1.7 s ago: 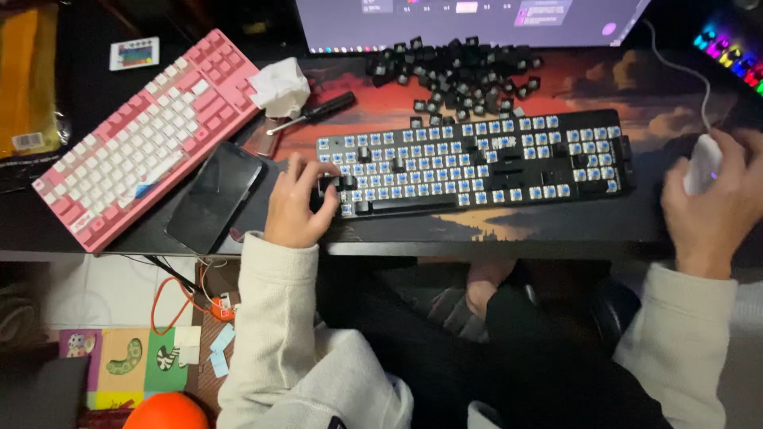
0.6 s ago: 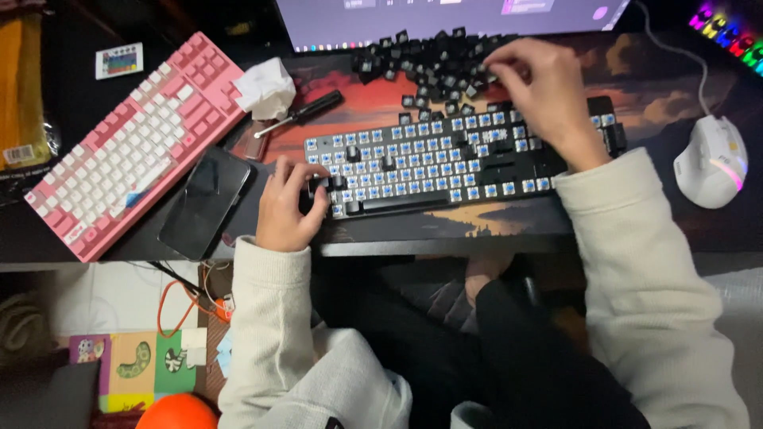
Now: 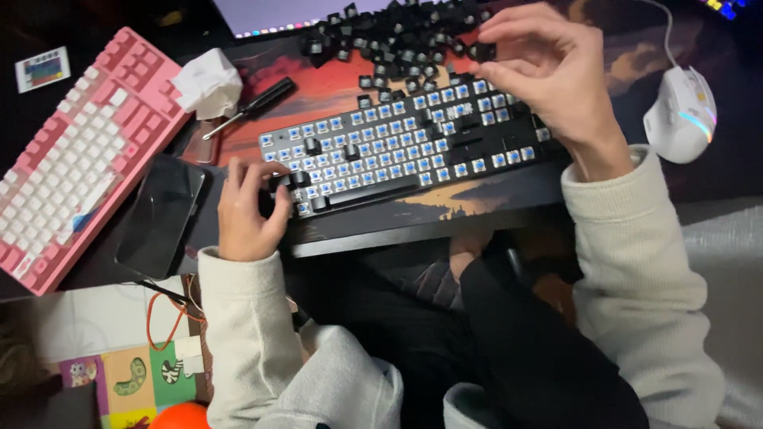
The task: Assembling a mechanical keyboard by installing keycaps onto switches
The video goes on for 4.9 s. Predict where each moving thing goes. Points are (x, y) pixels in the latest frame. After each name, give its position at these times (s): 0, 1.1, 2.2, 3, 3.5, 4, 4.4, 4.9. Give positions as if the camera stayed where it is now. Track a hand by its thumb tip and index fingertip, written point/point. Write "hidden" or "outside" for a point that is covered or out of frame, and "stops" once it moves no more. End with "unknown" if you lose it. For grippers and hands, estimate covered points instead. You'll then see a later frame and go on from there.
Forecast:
black keycap: (482, 51) (498, 157) (482, 76) (561, 99) (553, 105) stops
black keycap: hidden hidden hidden hidden hidden (503, 21) (557, 60) (575, 94)
right hand: (472, 69)/(482, 39) (507, 169)/(496, 145) (488, 86)/(478, 62) (562, 107)/(558, 90) (537, 86)/(526, 66) (508, 22)/(496, 8) (544, 83)/(547, 43) (578, 95)/(574, 82)

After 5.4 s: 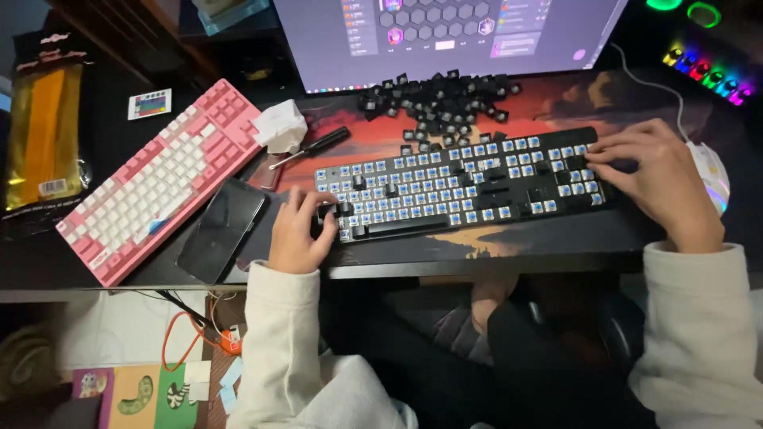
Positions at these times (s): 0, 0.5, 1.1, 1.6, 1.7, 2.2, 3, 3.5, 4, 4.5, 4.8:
black keycap: (589, 158) (571, 164) hidden hidden hidden hidden hidden (592, 161) (592, 161) hidden hidden
black keycap: hidden hidden hidden (470, 119) (471, 117) (505, 125) (494, 174) (608, 190) (594, 196) hidden hidden
black keycap: hidden hidden hidden hidden hidden hidden hidden hidden hidden (472, 128) (495, 122)
right hand: (592, 167)/(590, 157) (584, 171)/(574, 157) (482, 137)/(483, 123) (476, 129)/(475, 120) (475, 122)/(473, 114) (502, 135)/(520, 82) (500, 188)/(501, 180) (611, 196)/(615, 192) (608, 203)/(605, 196) (473, 137)/(474, 129) (498, 113)/(486, 112)

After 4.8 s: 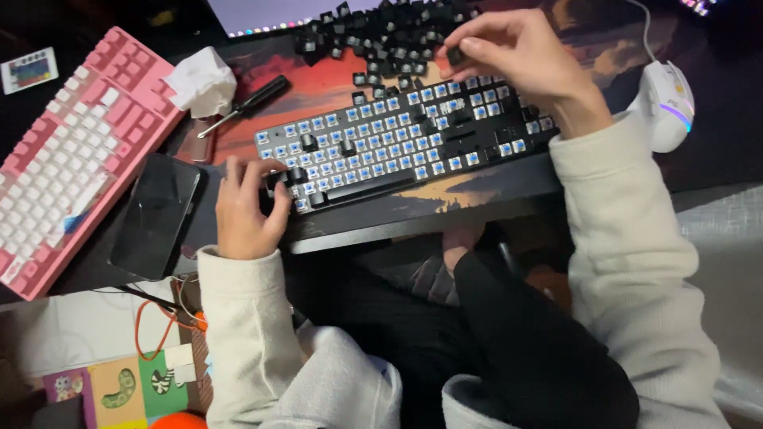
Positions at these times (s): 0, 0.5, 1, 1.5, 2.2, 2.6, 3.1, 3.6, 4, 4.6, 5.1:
black keycap: (455, 56) (512, 64) (526, 78) (521, 81) hidden hidden hidden hidden (523, 88) stops
black keycap: hidden hidden hidden hidden (452, 44) (476, 30) (534, 48) (433, 100) (393, 120) (382, 124) (372, 128)
right hand: (458, 44)/(444, 45) (499, 85)/(501, 53) (531, 86)/(522, 71) (529, 91)/(523, 77) (449, 57)/(446, 42) (482, 25)/(465, 18) (507, 73)/(521, 33) (437, 109)/(431, 86) (400, 126)/(394, 109) (391, 131)/(389, 115) (376, 135)/(374, 120)

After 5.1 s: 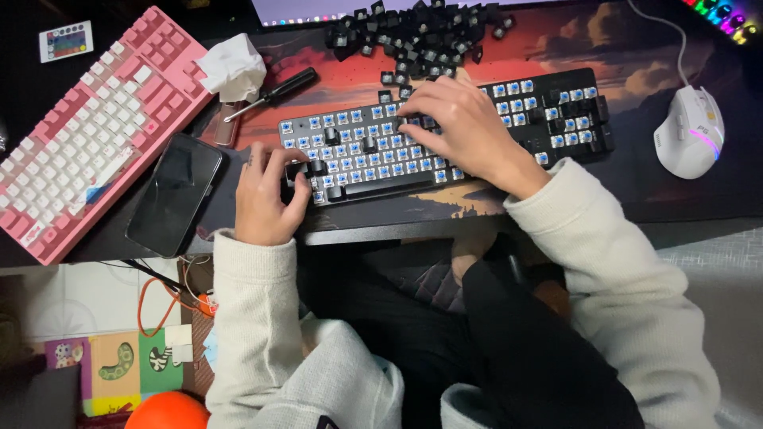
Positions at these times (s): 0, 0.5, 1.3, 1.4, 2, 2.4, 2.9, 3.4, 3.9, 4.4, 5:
black keycap: hidden (413, 53) (443, 77) (452, 84) (463, 94) (422, 130) (418, 133) (411, 134) stops
left hand: (301, 176)/(304, 161) (300, 175)/(303, 160) (301, 175)/(305, 160) (300, 175)/(303, 160) (300, 175)/(303, 161) (300, 175)/(304, 160) (300, 175)/(304, 160) (301, 176)/(302, 160) (384, 166)/(389, 126) (413, 156)/(415, 117) (277, 155)/(266, 153)
right hand: (400, 131)/(400, 116) (418, 57)/(414, 45) (449, 70)/(428, 76) (460, 78)/(440, 78) (460, 114)/(456, 86) (419, 140)/(420, 124) (415, 143)/(416, 125) (412, 147)/(417, 129) (408, 146)/(414, 132) (427, 76)/(428, 59) (430, 57)/(426, 54)

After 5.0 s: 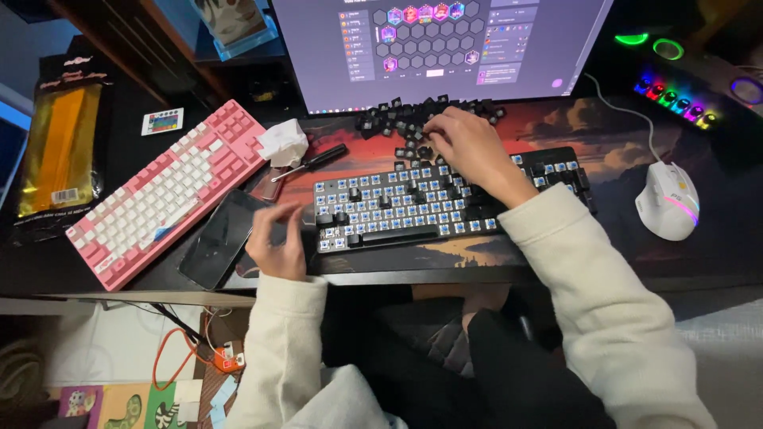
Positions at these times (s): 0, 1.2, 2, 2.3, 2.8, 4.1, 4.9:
black keycap: (427, 133) (440, 137) (429, 215) stops
black keycap: hidden hidden hidden hidden hidden (437, 134) (450, 124)
left hand: (307, 204)/(298, 202) (280, 205)/(311, 237) (288, 207)/(312, 238) stops
right hand: (431, 136)/(428, 133) (437, 148)/(435, 127) (431, 219)/(425, 209) (434, 222)/(430, 218) (434, 222)/(430, 216) (442, 142)/(433, 123) (444, 141)/(442, 111)

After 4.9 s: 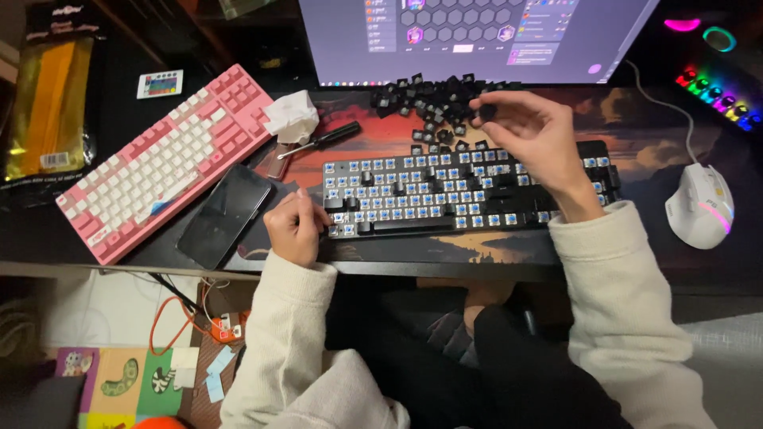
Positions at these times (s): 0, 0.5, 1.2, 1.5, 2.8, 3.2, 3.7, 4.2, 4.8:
black keycap: (486, 112) (485, 111) (485, 113) (485, 116) (339, 186) (342, 181) (341, 174) (339, 176) (340, 185)
left hand: (305, 189)/(330, 224) (304, 189)/(329, 223) (303, 189)/(326, 226) (303, 188)/(326, 225) (318, 192)/(339, 188) (318, 193)/(338, 184) (313, 192)/(330, 183) (324, 193)/(339, 183) (326, 195)/(341, 181)
right hand: (478, 130)/(479, 96) (478, 128)/(478, 96) (479, 126)/(483, 92) (480, 132)/(479, 104) (346, 191)/(338, 187) (344, 189)/(332, 171) (342, 183)/(333, 165) (343, 187)/(338, 170) (436, 138)/(434, 111)

